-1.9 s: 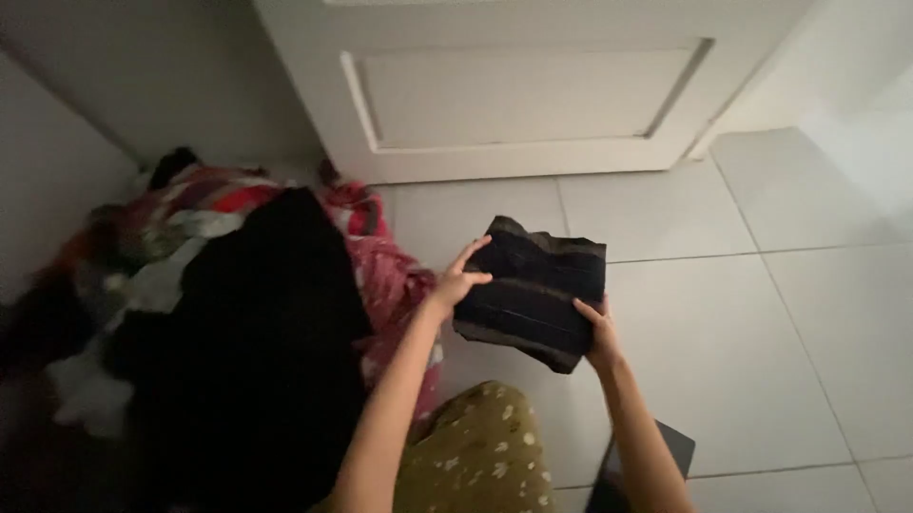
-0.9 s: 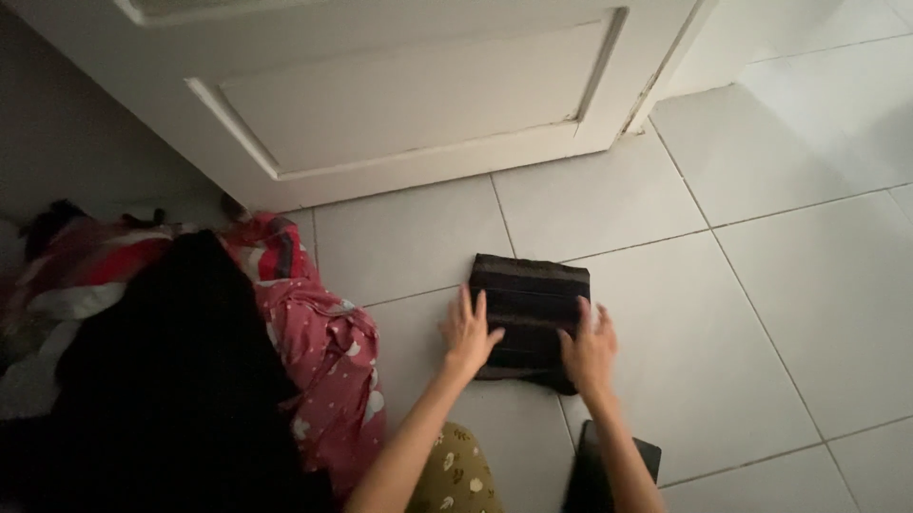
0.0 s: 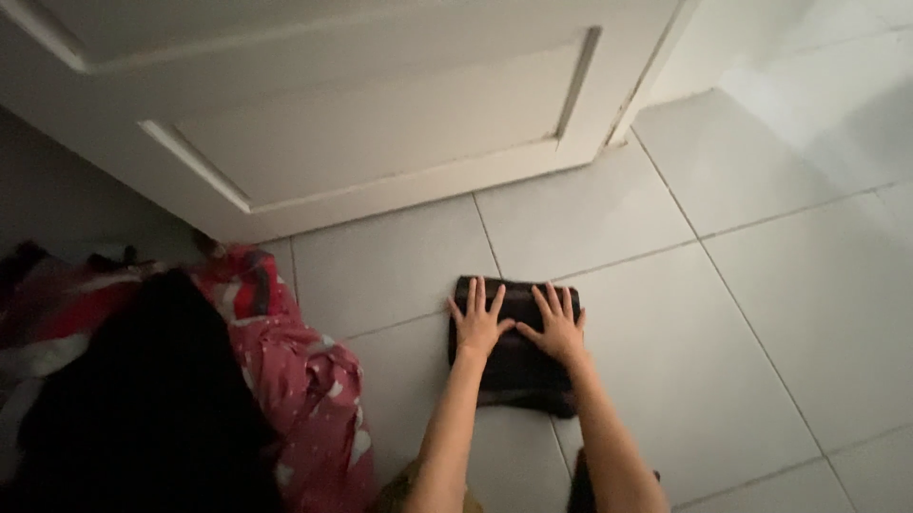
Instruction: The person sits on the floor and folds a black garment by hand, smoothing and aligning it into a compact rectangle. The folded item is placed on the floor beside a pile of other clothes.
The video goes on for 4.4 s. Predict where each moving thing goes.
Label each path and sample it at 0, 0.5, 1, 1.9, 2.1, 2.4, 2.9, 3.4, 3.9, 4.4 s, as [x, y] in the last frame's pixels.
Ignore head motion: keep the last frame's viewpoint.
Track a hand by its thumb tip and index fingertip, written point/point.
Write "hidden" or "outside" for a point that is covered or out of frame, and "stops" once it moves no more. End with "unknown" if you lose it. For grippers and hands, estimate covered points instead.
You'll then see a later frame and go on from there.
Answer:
folded dark striped garment: [515, 345] [513, 350] [507, 355] [510, 352] [511, 353] [508, 355] [510, 357] stops
left hand: [516, 320]/[504, 285] [497, 388]/[495, 338] [476, 421]/[493, 353] [516, 402]/[526, 409] [521, 409]/[521, 408] [514, 375]/[515, 342] [477, 315]/[477, 292] [472, 314]/[464, 306] [472, 313]/[468, 293] [476, 316]/[486, 290]
right hand: [515, 325]/[532, 288] [509, 379]/[514, 345] [525, 425]/[535, 377] [563, 422]/[563, 398] [562, 423]/[566, 412] [536, 376]/[535, 352] [516, 346]/[519, 318] stops

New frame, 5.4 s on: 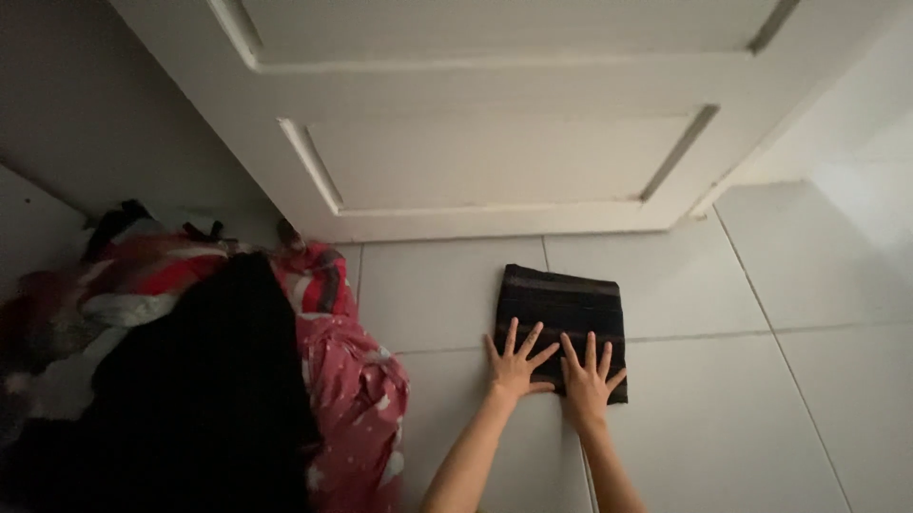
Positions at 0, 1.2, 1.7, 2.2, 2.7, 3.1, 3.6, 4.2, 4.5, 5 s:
plain black garment: [193, 392] [193, 392] [193, 392] [248, 438] [288, 464] [290, 452] [309, 415] [342, 451] [329, 463] [328, 459]
left hand: [558, 390]/[558, 342] [327, 423]/[301, 385] [279, 503]/[285, 453] [244, 454]/[238, 444] [244, 435]/[269, 392] [292, 482]/[305, 493] [317, 458]/[323, 429] [319, 497]/[322, 455] [242, 444]/[234, 392] outside
right hand: [559, 362]/[563, 333] [354, 426]/[338, 379] [337, 512]/[306, 456] [369, 373]/[364, 350] [326, 439]/[375, 386] [397, 371]/[360, 370] [413, 359]/[385, 347] [401, 398]/[397, 349] [364, 389]/[381, 355] [377, 396]/[371, 381]

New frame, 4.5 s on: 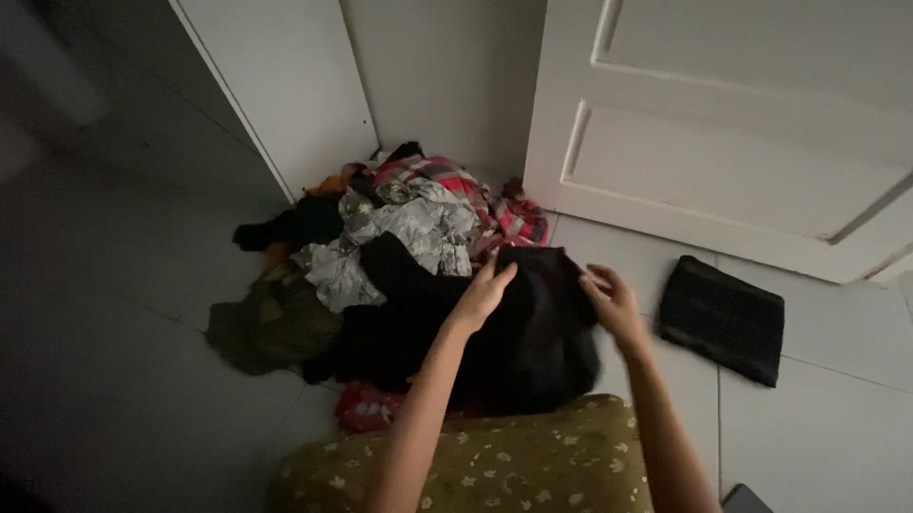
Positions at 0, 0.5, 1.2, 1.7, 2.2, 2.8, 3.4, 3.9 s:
plain black garment: [521, 331] [544, 310] [548, 329] [523, 330] [508, 333] [518, 334] [527, 333] [531, 333]
left hand: [518, 265]/[500, 248] [505, 223]/[514, 226] [522, 278]/[514, 267] [475, 244]/[479, 241] [471, 248]/[480, 248] [488, 260]/[499, 256] [460, 256]/[468, 262] [547, 317]/[527, 267]
right hand: [576, 279]/[584, 269] [576, 292]/[574, 282] [628, 260]/[590, 265] [569, 287]/[574, 287] [522, 355]/[541, 285] [522, 297]/[572, 249] [576, 271]/[565, 293] [607, 241]/[577, 268]

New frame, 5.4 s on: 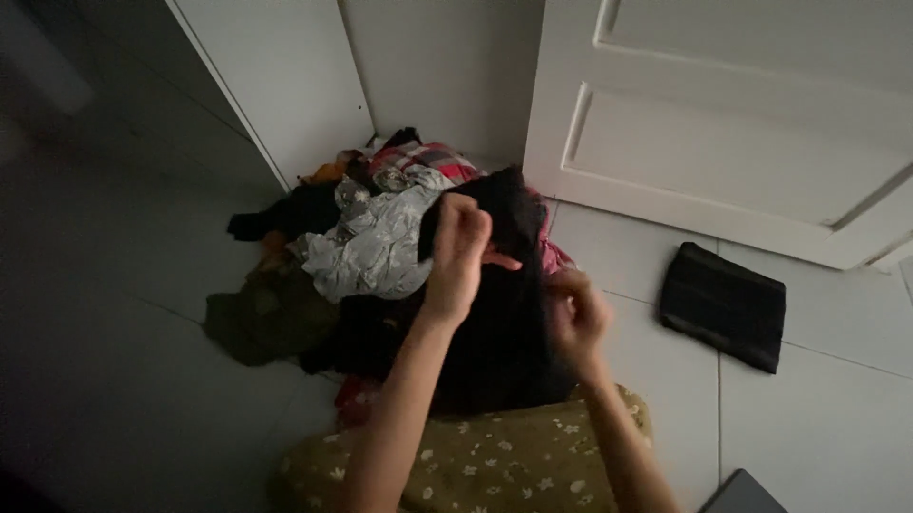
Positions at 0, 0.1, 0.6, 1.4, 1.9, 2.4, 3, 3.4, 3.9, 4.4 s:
plain black garment: [499, 306] [501, 310] [509, 317] [500, 319] [517, 335] [511, 341] [502, 346] [494, 339] [507, 344] [505, 342]
left hand: [482, 215]/[478, 218] [497, 220]/[495, 226] [451, 220]/[466, 228] [430, 243]/[428, 251] [550, 298]/[526, 275] [507, 284]/[501, 291] [513, 291]/[502, 276] [476, 281]/[463, 267] [514, 287]/[492, 279] [491, 271]/[466, 274]
right hand: [560, 292]/[550, 281] [534, 304]/[526, 290] [528, 307]/[527, 302] [550, 273]/[548, 281] [535, 273]/[527, 279] [529, 315]/[514, 305] [518, 341]/[517, 330] [537, 315]/[552, 329] [525, 288]/[526, 292] [543, 309]/[527, 297]

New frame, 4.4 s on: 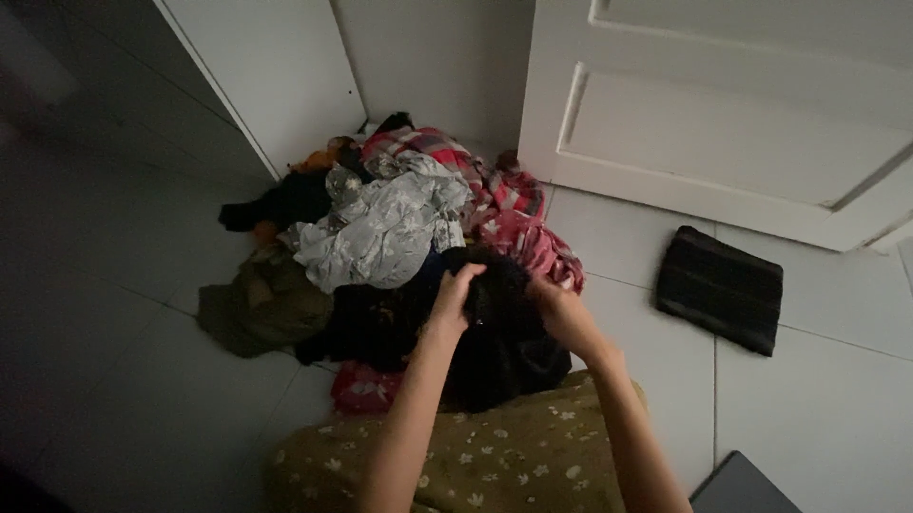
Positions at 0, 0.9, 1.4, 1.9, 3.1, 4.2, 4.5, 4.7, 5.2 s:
left hand: [490, 263]/[464, 266] [495, 253]/[459, 273] [521, 298]/[509, 276] [523, 264]/[504, 262] [499, 264]/[464, 274] [494, 321]/[484, 298] [553, 278]/[512, 284] [537, 278]/[494, 280] [503, 303]/[503, 284]
right hand: [543, 301]/[527, 289] [526, 298]/[525, 291] [589, 262]/[586, 259] [537, 289]/[522, 288] [515, 312]/[527, 300] [614, 256]/[606, 272] [541, 280]/[538, 286] [535, 294]/[527, 279] [527, 304]/[538, 293]

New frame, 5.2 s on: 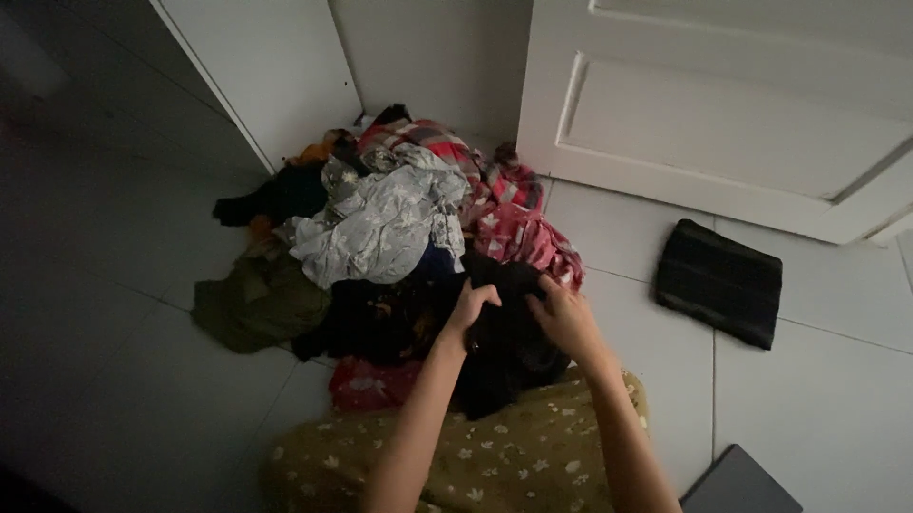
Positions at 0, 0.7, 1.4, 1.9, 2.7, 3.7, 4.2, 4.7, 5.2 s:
plain black garment: [508, 339] [508, 339] [519, 346] [515, 346] [516, 348] [513, 351] [512, 353] [528, 337] [532, 336]
left hand: [501, 299]/[501, 279] [513, 285]/[516, 273] [540, 276]/[530, 253] [537, 266]/[533, 279] [510, 285]/[509, 276] [541, 309]/[539, 288] [529, 273]/[530, 271] [515, 306]/[503, 290] [505, 280]/[511, 282]
right hand: [526, 301]/[537, 289] [544, 279]/[542, 284] [564, 268]/[562, 272] [561, 276]/[558, 271] [544, 313]/[557, 304] [558, 286]/[550, 282] [544, 299]/[552, 266] [650, 235]/[657, 229] [632, 250]/[634, 243]

